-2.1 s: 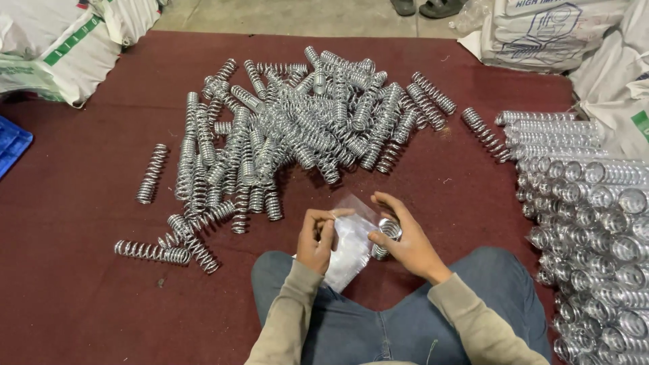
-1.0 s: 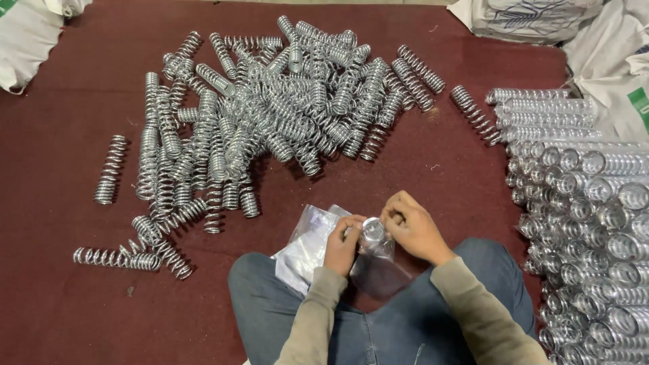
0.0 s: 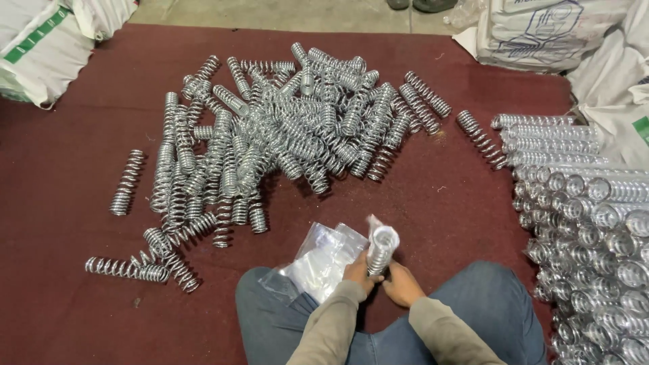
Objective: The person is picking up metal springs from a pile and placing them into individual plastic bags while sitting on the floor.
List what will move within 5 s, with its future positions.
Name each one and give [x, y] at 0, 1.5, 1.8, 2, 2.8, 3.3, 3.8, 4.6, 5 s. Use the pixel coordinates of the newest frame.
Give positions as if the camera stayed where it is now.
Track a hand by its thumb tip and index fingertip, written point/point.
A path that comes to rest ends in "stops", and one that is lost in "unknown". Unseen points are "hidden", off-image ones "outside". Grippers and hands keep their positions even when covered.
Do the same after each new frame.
chrome coil spring: [381, 251] outside hidden hidden hidden hidden hidden hidden hidden
clear plastic bag: [381, 246] outside hidden hidden hidden hidden hidden hidden hidden
chrome coil spring: [283, 157] [283, 157] [283, 157] [291, 133] [390, 252] stops
clear plastic bag: hidden hidden hidden hidden [329, 256] [325, 253] [369, 270] [400, 313] [391, 296]
left hand: [382, 277]/[375, 250] [305, 196]/[292, 183] [323, 158]/[284, 137] [316, 137]/[287, 136] [321, 242]/[298, 237] [307, 233]/[307, 230] [383, 280]/[368, 256] [390, 289]/[393, 291] [376, 247]/[379, 252]
right hand: [386, 280]/[382, 265] [638, 188]/outside unknown

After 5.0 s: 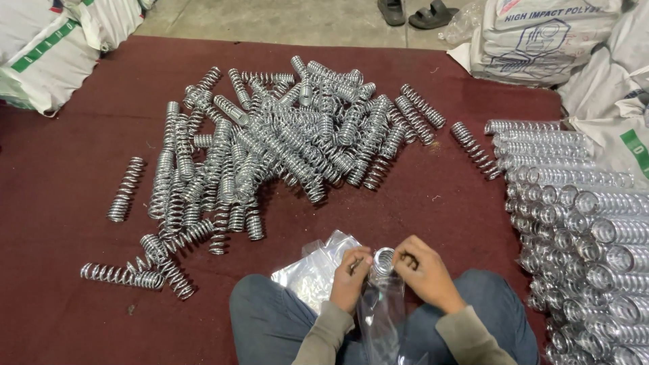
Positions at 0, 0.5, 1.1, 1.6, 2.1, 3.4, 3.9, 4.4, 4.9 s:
chrome coil spring: [382, 265] [386, 270] [385, 276] [374, 264] [389, 314] hidden hidden hidden hidden
clear plastic bag: [383, 309] [385, 275] [382, 278] [375, 261] [390, 312] hidden hidden hidden hidden
chrome coil spring: [476, 150] [476, 150] [476, 150] [476, 150] [476, 150] [474, 144] [460, 171] [399, 239] [386, 258]
clear plastic bag: hidden [386, 342] [386, 342] [386, 342] [386, 342] [386, 342] [362, 333] [348, 307] [352, 307]
left hand: [369, 259]/[372, 265] [365, 269]/[364, 276] [381, 289]/[375, 262] [385, 292]/[364, 266] [399, 305]/[399, 301] unknown
right hand: [395, 261]/[393, 266] [385, 265]/[379, 264] [391, 285]/[385, 274] [389, 295]/[381, 263] [384, 313]/[380, 310] [497, 184]/[493, 173] [446, 212]/[445, 203] [397, 226]/[397, 225] [375, 252]/[364, 243]

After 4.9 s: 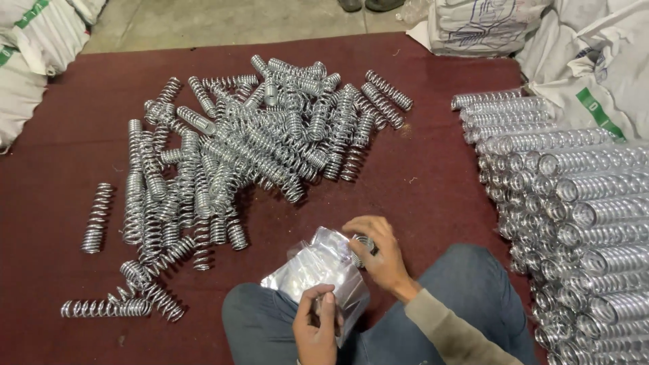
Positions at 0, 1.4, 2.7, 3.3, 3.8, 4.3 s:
chrome coil spring: [362, 248] [358, 250] [360, 251] [368, 292] [391, 290] [573, 129]
clear plastic bag: [340, 299] [355, 302] [360, 252] [367, 287] [385, 286] [570, 132]
left hand: [327, 295]/[333, 291] [342, 269]/[346, 280] [362, 271]/[353, 250] [381, 283]/[378, 268] [399, 298]/[365, 270] [253, 270]/[230, 261]
right hand: [350, 244]/[340, 236] [370, 273]/[369, 276] [374, 271]/[364, 262] [370, 286]/[364, 290] [414, 278]/[388, 275] [522, 140]/[538, 130]

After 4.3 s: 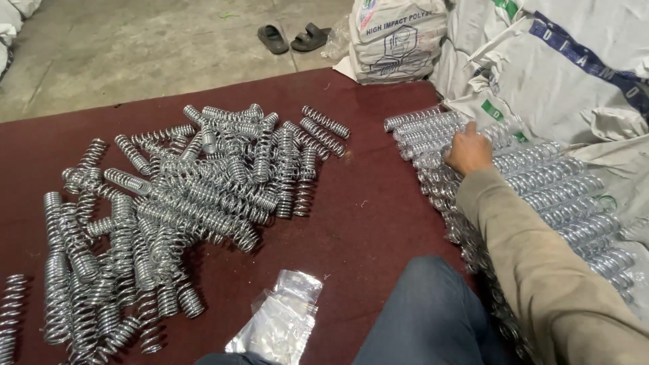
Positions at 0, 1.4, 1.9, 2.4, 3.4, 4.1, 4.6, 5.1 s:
chrome coil spring: [213, 219] [298, 296] [326, 286] [326, 296] [326, 295] [323, 296] [303, 322] [305, 338]
clear plastic bag: hidden hidden [286, 310] [279, 316] outside outside [327, 311] [327, 311]
left hand: [211, 342]/[182, 339] [315, 281]/[307, 285] [278, 313]/[259, 307] [259, 308]/[257, 314] [332, 339]/[353, 351] [331, 356]/[323, 338] [281, 314]/[306, 290] [286, 316]/[309, 293]
right hand: [447, 155]/[458, 144] [311, 306]/[311, 275] [313, 305]/[314, 284] [310, 309]/[324, 258] [357, 321]/[363, 331] [334, 311]/[319, 276] outside/[353, 345] outside/[335, 352]

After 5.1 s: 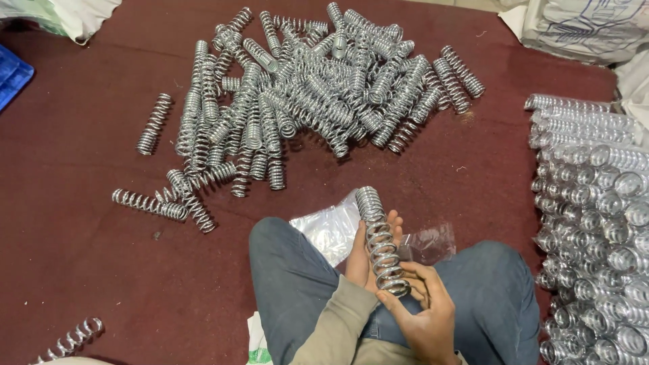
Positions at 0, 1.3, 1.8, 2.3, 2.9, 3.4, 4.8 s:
chrome coil spring: [381, 241] [131, 300] [140, 267] stops
clear plastic bag: [426, 243] [426, 243] [426, 243] [426, 243] [426, 243] hidden [400, 280]
chrome coil spring: [191, 201] [191, 201] [188, 197] [310, 227] [427, 231] [409, 226] [410, 230]
left hand: [365, 221]/[392, 213] [138, 295]/[114, 326] [218, 209]/[200, 218] [320, 242]/[327, 254] [345, 242]/[342, 246] [347, 241]/[314, 201] [398, 219]/[399, 225]
right hand: [379, 293]/[401, 266] [393, 318]/[388, 295] [401, 310]/[390, 297] [356, 265]/[353, 226] [413, 239]/[429, 221] [399, 233]/[410, 198] [427, 224]/[424, 226]

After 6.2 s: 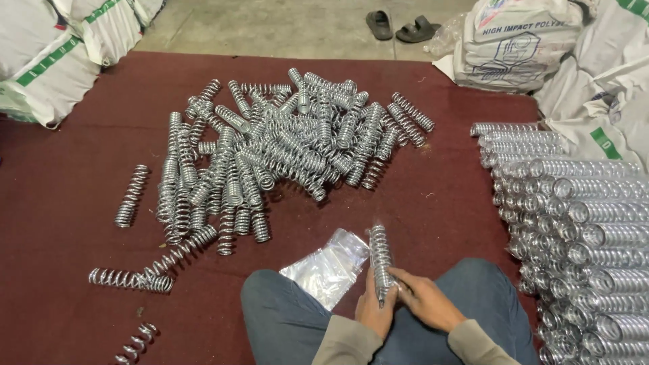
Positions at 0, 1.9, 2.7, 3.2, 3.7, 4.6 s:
chrome coil spring: [130, 280] [129, 265] [183, 280] [303, 263] [379, 245] [384, 247]
chrome coil spring: [182, 251] [175, 237] [181, 251] stops
left hand: [395, 290]/[374, 268] [178, 235]/[154, 248] [217, 263]/[190, 269] [324, 269]/[291, 265] [319, 258]/[310, 258] [331, 211]/[337, 206]

